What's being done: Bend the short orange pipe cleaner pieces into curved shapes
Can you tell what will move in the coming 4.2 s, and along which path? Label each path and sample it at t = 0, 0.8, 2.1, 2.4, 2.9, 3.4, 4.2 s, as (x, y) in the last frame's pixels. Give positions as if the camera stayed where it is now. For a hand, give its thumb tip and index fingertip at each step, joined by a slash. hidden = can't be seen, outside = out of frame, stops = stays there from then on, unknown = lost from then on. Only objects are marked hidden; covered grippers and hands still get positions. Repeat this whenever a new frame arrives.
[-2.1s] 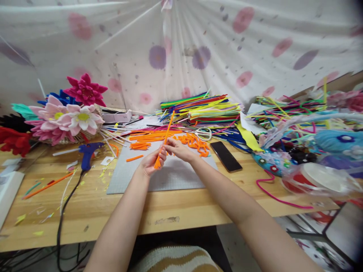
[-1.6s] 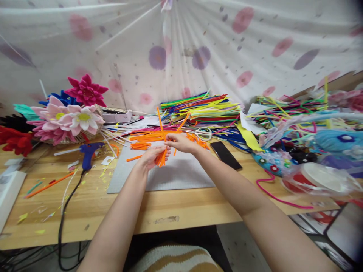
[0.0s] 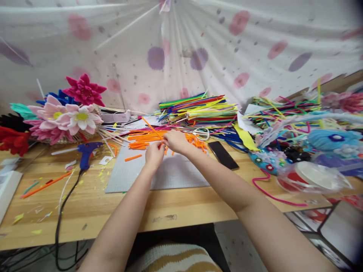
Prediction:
bunch of orange pipe cleaners: (162, 142) (161, 146) (165, 146) (165, 147) (157, 153) (166, 153) (164, 151)
left hand: (165, 144)/(167, 146) (160, 138)/(161, 138) (169, 145)/(171, 149) (165, 150)/(167, 153) (156, 148)/(155, 152) (163, 154)/(163, 157) (163, 150)/(161, 154)
right hand: (163, 140)/(165, 141) (161, 143)/(160, 145) (165, 140)/(163, 142) (165, 143)/(163, 144) (157, 152)/(161, 157) (163, 152)/(170, 156) (164, 152)/(165, 156)

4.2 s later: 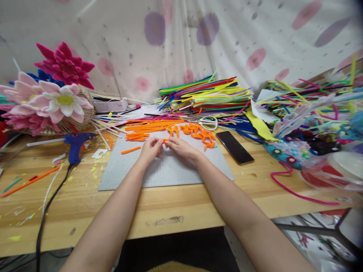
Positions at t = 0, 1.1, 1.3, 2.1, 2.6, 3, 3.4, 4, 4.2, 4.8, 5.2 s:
bunch of orange pipe cleaners: (166, 142) (160, 138) (162, 141) (162, 142) (162, 143) (155, 145) (168, 141) (166, 142) (166, 144) (167, 140) (167, 139)
left hand: (164, 140)/(162, 145) (158, 134)/(160, 136) (159, 135)/(159, 135) (163, 138)/(160, 137) (164, 136)/(169, 136) (159, 133)/(164, 132) (171, 139)/(172, 143) (169, 140)/(170, 143) (169, 143)/(171, 144) (169, 145)/(170, 145) (170, 142)/(171, 144)
right hand: (165, 142)/(166, 148) (161, 140)/(161, 142) (159, 141)/(160, 144) (160, 144)/(162, 144) (157, 142)/(159, 150) (166, 135)/(166, 138) (169, 131)/(173, 136) (168, 133)/(172, 138) (167, 133)/(172, 139) (164, 138)/(168, 141) (166, 137)/(165, 141)

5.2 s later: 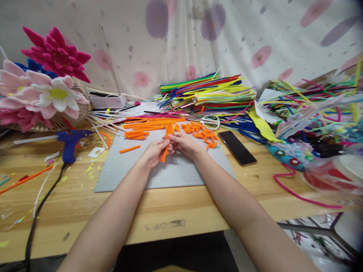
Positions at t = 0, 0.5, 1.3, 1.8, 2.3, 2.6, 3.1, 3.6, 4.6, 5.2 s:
bunch of orange pipe cleaners: (168, 138) (170, 137) (169, 137) (171, 137) (169, 134) (171, 132) (170, 131) (171, 131) (167, 135) (170, 131)
left hand: (171, 141)/(172, 144) (170, 143)/(173, 144) (169, 143)/(171, 144) (168, 144)/(168, 144) (168, 138)/(165, 136) (170, 137)/(170, 137) (163, 136)/(162, 137) (170, 137)/(172, 137) (168, 136)/(167, 136) (164, 135)/(164, 135)
right hand: (168, 136)/(166, 140) (165, 137)/(170, 141) (168, 139)/(172, 142) (169, 138)/(176, 140) (167, 134)/(172, 135) (167, 130)/(172, 134) (164, 133)/(173, 137) (167, 130)/(172, 134) (166, 131)/(172, 135) (164, 132)/(168, 134)

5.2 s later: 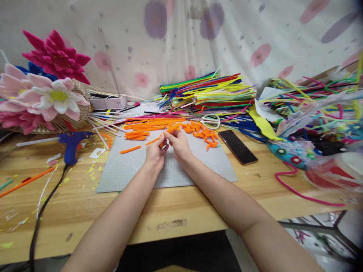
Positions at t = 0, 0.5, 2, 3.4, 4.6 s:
left hand: (164, 135)/(164, 135) (166, 137)/(165, 141) (168, 138)/(167, 141) (169, 140)/(168, 142) (168, 142)/(167, 142)

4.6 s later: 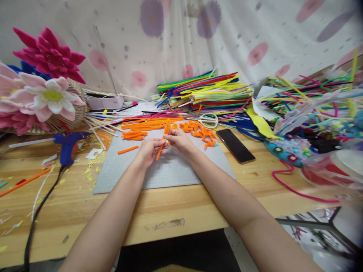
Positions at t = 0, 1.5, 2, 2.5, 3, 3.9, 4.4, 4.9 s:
bunch of orange pipe cleaners: (166, 134) (168, 134) (168, 136) (168, 137) (157, 139) (157, 138) stops
left hand: (166, 142)/(165, 141) (170, 140)/(169, 140) (170, 141)/(169, 142) (168, 141)/(166, 140) (157, 135)/(155, 135) (160, 135)/(158, 135) (163, 138)/(159, 140) (162, 137)/(158, 140)
right hand: (162, 136)/(168, 138) (162, 135)/(168, 139) (163, 135)/(169, 138) (166, 137)/(169, 141) (160, 145)/(161, 149) (158, 142)/(161, 147) (158, 146)/(161, 152) (156, 143)/(157, 148)

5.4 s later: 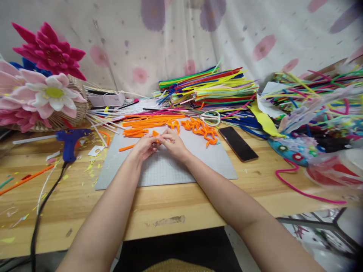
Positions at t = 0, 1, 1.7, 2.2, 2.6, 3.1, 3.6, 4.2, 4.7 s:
bunch of orange pipe cleaners: (156, 136) (164, 136) stops
left hand: (163, 137)/(159, 139) (165, 135)/(165, 132) (164, 134)/(163, 130) (162, 136)/(163, 133) stops
right hand: (156, 137)/(157, 145) (162, 139)/(162, 139) (163, 137)/(165, 137) (164, 138)/(166, 139) stops

